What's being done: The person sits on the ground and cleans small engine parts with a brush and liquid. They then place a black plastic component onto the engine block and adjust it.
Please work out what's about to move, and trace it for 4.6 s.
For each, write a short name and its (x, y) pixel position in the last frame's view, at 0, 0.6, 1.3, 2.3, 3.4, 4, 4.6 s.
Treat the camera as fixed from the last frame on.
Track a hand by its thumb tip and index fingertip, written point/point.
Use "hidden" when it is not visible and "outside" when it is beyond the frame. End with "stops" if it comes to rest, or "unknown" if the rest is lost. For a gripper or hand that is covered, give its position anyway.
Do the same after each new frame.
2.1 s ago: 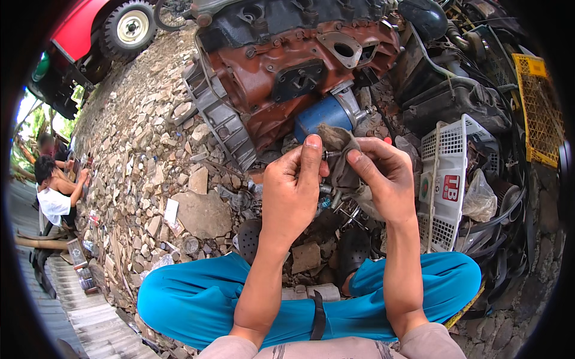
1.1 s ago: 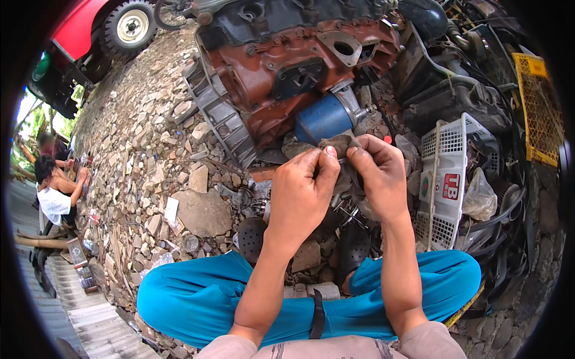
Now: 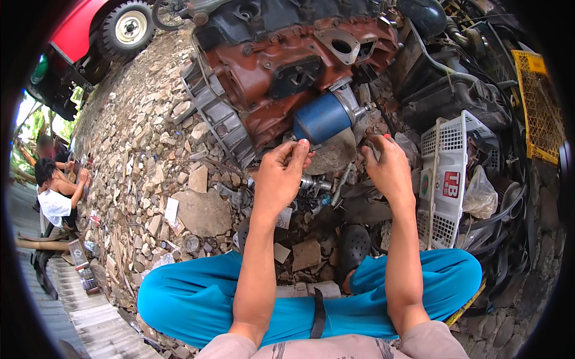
small metal bolt: hidden (308, 141) (329, 45) (320, 68) hidden hidden hidden
left hand: (306, 142)/(311, 155) (297, 138)/(303, 143) (275, 60)/(280, 92) (279, 71)/(297, 92) (283, 71)/(295, 90) (284, 71)/(296, 89) unknown
right hand: (369, 145)/(374, 136) (320, 151)/(317, 138) (333, 52)/(340, 46) (322, 71)/(326, 71) (325, 67)/(328, 83) (323, 68)/(330, 76) (324, 69)/(330, 73)

